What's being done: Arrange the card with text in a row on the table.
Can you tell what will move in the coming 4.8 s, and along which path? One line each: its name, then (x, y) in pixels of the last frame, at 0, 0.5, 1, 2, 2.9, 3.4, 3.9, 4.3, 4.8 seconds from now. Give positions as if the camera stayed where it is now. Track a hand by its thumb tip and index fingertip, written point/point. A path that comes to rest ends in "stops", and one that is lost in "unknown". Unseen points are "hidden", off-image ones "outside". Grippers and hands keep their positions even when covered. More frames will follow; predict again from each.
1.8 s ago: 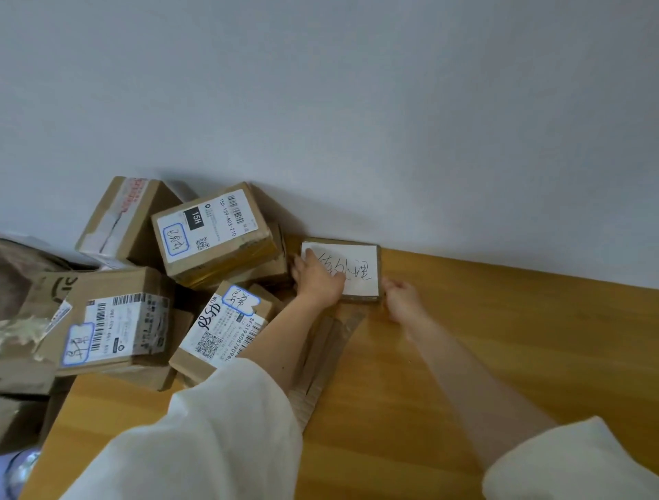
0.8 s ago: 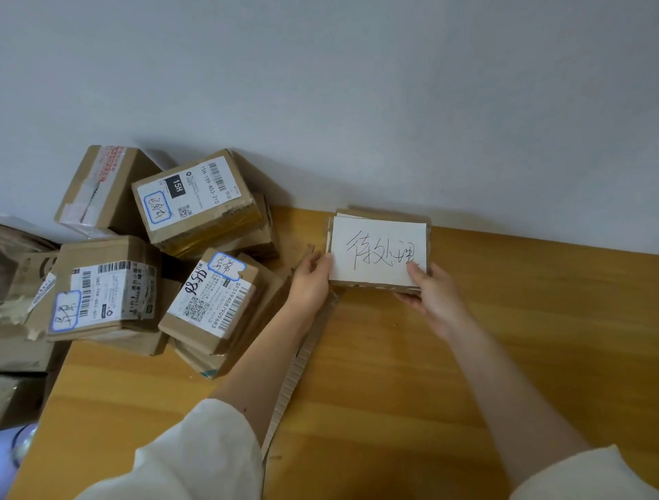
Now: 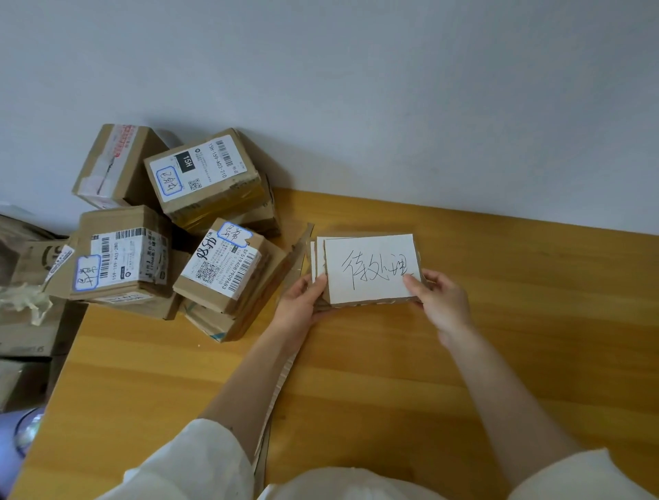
card reading 待处理: (372, 268) (383, 230) (351, 218) stops
card reading 处理中: hidden (349, 288) (349, 290) (350, 289) (399, 287) (432, 288) (477, 229) (452, 243) (447, 242)
card reading 已完成: hidden hidden hidden hidden hidden (382, 300) (415, 296) stops
left hand: (326, 278)/(330, 276) (311, 290)/(314, 290) (310, 289)/(312, 290) (311, 288)/(315, 285) (341, 296)/(350, 295) (367, 304)/(368, 298) (375, 291)/(378, 291) stops
right hand: (406, 275)/(415, 269) (416, 250)/(415, 247) (381, 237)/(383, 229) (370, 229)/(370, 223) (428, 304)/(437, 299) (481, 300)/(485, 294) (520, 248)/(520, 239) (493, 255)/(491, 247) (458, 263)/(448, 259)

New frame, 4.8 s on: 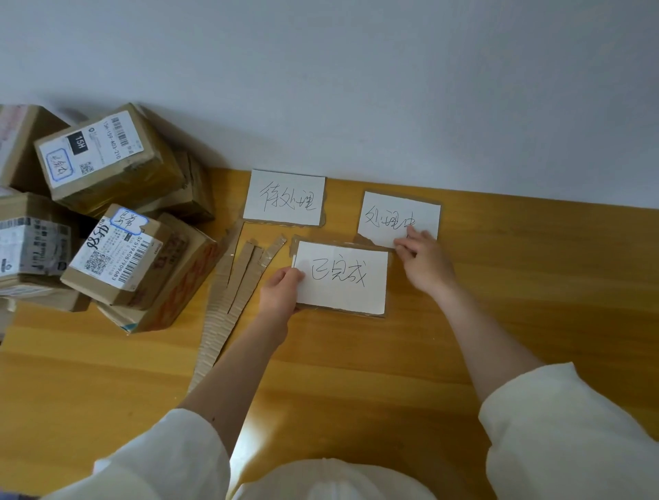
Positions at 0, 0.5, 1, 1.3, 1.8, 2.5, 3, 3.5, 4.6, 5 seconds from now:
card reading 已完成: (341, 277) (341, 274) (350, 268) (358, 264) (402, 283) (481, 292) (558, 239) (510, 244) (508, 218) (514, 219)
card reading 异常件: hidden hidden hidden hidden (341, 288) (425, 294) (450, 274) (447, 272) (443, 267) (450, 262)
left hand: (300, 275)/(305, 273) (301, 271)/(305, 269) (309, 268)/(314, 268) (317, 271)/(322, 267) (344, 292)/(349, 283) (412, 303)/(403, 290) (411, 277)/(400, 265) (411, 276)/(400, 265) (407, 270)/(400, 262) (414, 270)/(404, 260)
right hand: (399, 245)/(393, 240) (405, 231)/(399, 229) (418, 217)/(413, 213) (419, 249)/(415, 255) (440, 308)/(448, 296) (528, 325)/(528, 323) (605, 270)/(601, 273) (560, 265)/(581, 264) (500, 241)/(500, 230) (516, 234)/(519, 222)

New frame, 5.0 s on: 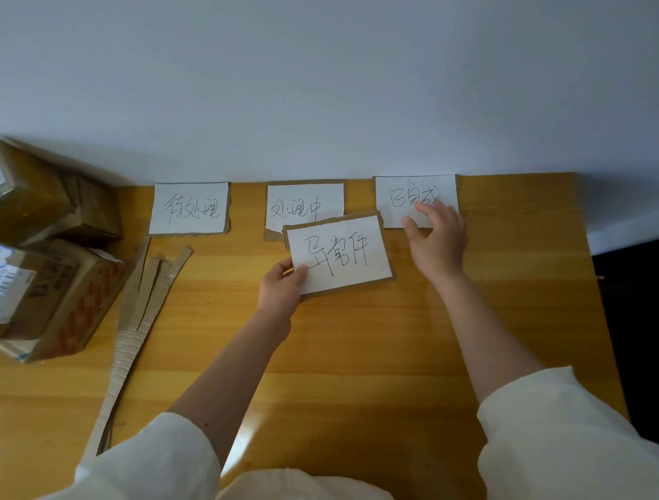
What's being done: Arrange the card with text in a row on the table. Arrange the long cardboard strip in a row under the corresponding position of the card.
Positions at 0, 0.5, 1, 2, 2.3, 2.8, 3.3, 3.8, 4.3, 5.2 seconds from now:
card reading 异常件: (340, 255) (378, 247) (494, 249) (531, 224) (531, 209) (531, 203) (531, 197) stops
long cardboard strip: (127, 350) (127, 350) (127, 350) (127, 350) (127, 350) (127, 350) (127, 350) (127, 350) (127, 350) (133, 376)
left hand: (303, 266)/(299, 257) (340, 270)/(340, 259) (397, 275)/(393, 255) (408, 292)/(400, 250) (406, 293)/(400, 250) (406, 296)/(401, 250) (347, 318)/(350, 301) (209, 374)/(213, 359) (76, 427)/(73, 406) (91, 431)/(109, 400)
right hand: (407, 217)/(415, 204) (407, 268)/(408, 274) (514, 269)/(517, 273) (506, 246)/(525, 234) (506, 228)/(525, 217) (505, 225)/(524, 212) (421, 264)/(419, 254) (259, 374)/(256, 375) (132, 410)/(140, 404) (107, 393)/(130, 379)

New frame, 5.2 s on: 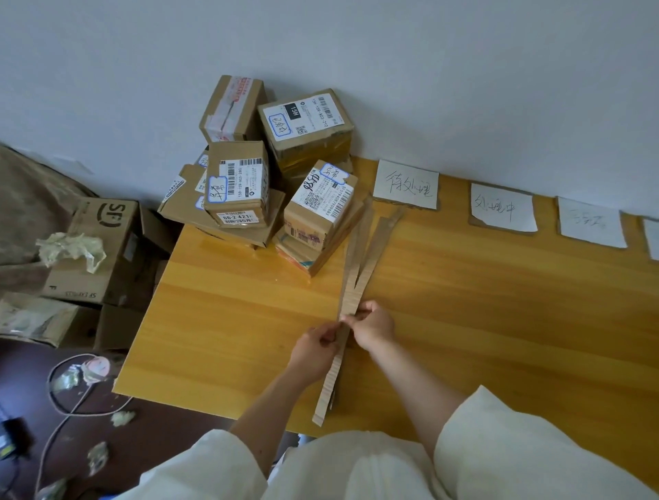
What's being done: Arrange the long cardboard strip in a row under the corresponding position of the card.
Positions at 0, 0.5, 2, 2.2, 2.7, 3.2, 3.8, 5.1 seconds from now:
long cardboard strip: (349, 310) (365, 317) (444, 306) (445, 304) stops
long cardboard strip: hidden (347, 304) (354, 302) (354, 302) (354, 302) (346, 308) (350, 314) (558, 336)
left hand: (335, 343)/(341, 323) (336, 342)/(339, 324) (417, 363)/(412, 335) (416, 366)/(412, 335) (365, 331)/(370, 312) (316, 352)/(317, 319) (314, 354)/(317, 320) (460, 362)/(466, 335)
right hand: (344, 315)/(355, 310) (370, 314)/(371, 311) (444, 339)/(447, 309) (444, 335)/(445, 305) (412, 318)/(414, 314) (339, 322)/(362, 315) (343, 328)/(354, 324) (560, 345)/(558, 340)

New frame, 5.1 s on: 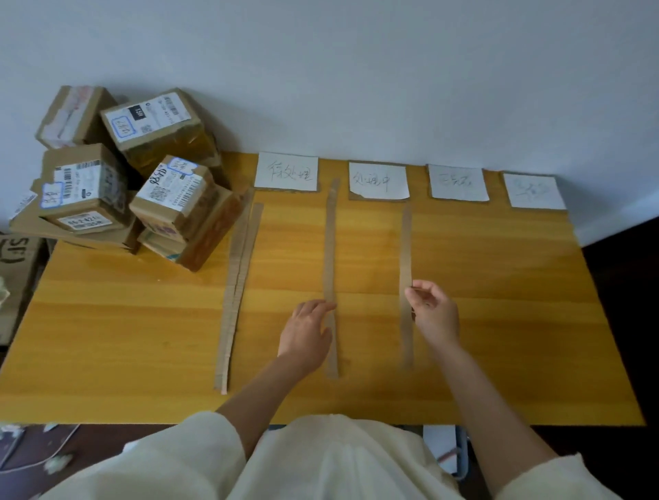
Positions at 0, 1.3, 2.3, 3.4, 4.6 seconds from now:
long cardboard strip: (407, 282) (425, 281) (425, 273) stops
long cardboard strip: (237, 296) (237, 296) (237, 296) (233, 296) (261, 285)
left hand: (328, 323)/(334, 298) (383, 332)/(378, 304) (368, 315)/(366, 295) (196, 353)/(189, 321) (194, 335)/(192, 313)
right hand: (409, 290)/(409, 286) (429, 305)/(427, 287) (416, 282)/(416, 278) (217, 315)/(241, 308) (259, 293)/(266, 287)

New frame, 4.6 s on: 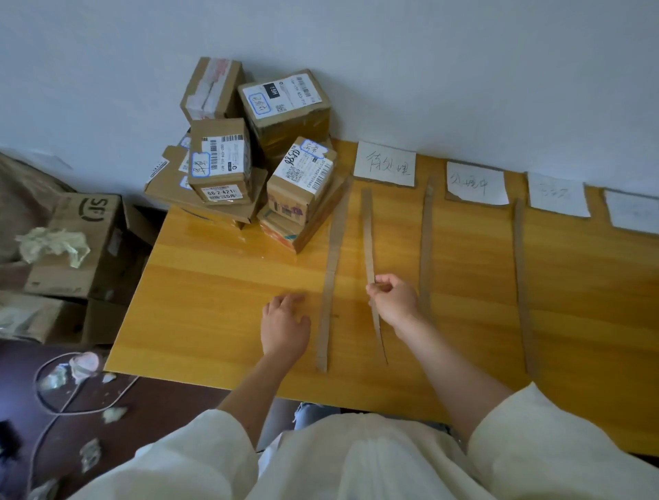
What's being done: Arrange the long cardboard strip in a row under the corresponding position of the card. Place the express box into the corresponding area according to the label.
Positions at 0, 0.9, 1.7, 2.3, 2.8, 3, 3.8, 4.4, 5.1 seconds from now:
long cardboard strip: (371, 275) (572, 296) (623, 327) (612, 309) (614, 304) (612, 300) (611, 294) stops
left hand: (304, 316)/(300, 294) (479, 313)/(478, 291) (578, 354)/(575, 326) (578, 351)/(569, 329) (579, 353)/(569, 332) (578, 357)/(564, 333) (576, 320)/(567, 310) (476, 300)/(473, 294) (290, 260)/(285, 248)
right hand: (372, 283)/(374, 278) (578, 293)/(576, 290) (632, 339)/(620, 337) (624, 324)/(615, 324) (624, 327)/(619, 314) (620, 321)/(615, 308) (634, 302)/(626, 306) (511, 306)/(505, 315) (321, 223)/(341, 215)

